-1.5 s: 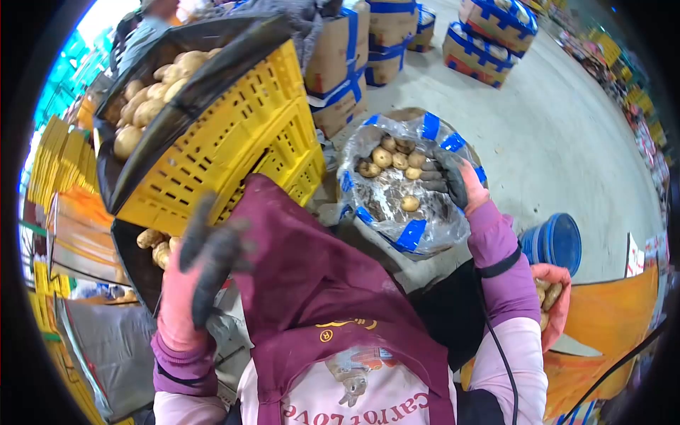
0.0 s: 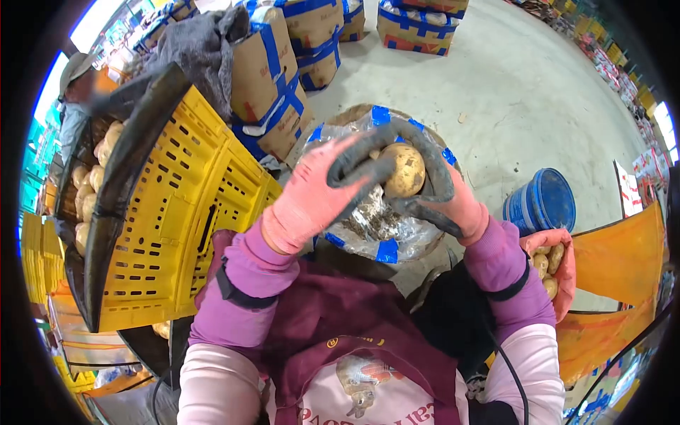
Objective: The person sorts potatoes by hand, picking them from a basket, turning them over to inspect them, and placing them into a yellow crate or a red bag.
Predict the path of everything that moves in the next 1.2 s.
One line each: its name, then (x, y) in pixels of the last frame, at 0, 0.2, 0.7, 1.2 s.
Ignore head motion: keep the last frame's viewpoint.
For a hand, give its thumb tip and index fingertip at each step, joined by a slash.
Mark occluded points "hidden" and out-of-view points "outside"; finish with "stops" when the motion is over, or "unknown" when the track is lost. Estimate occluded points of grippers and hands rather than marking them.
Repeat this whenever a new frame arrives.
round yellow-brown potato: (403, 170) (405, 177) (401, 143) (401, 143)
left hand: (378, 173)/(376, 135) (375, 171)/(376, 141) (396, 171)/(384, 126) (386, 142)/(379, 118)
right hand: (394, 205)/(399, 129) (400, 209)/(393, 137) (410, 138)/(393, 131) (425, 141)/(398, 132)

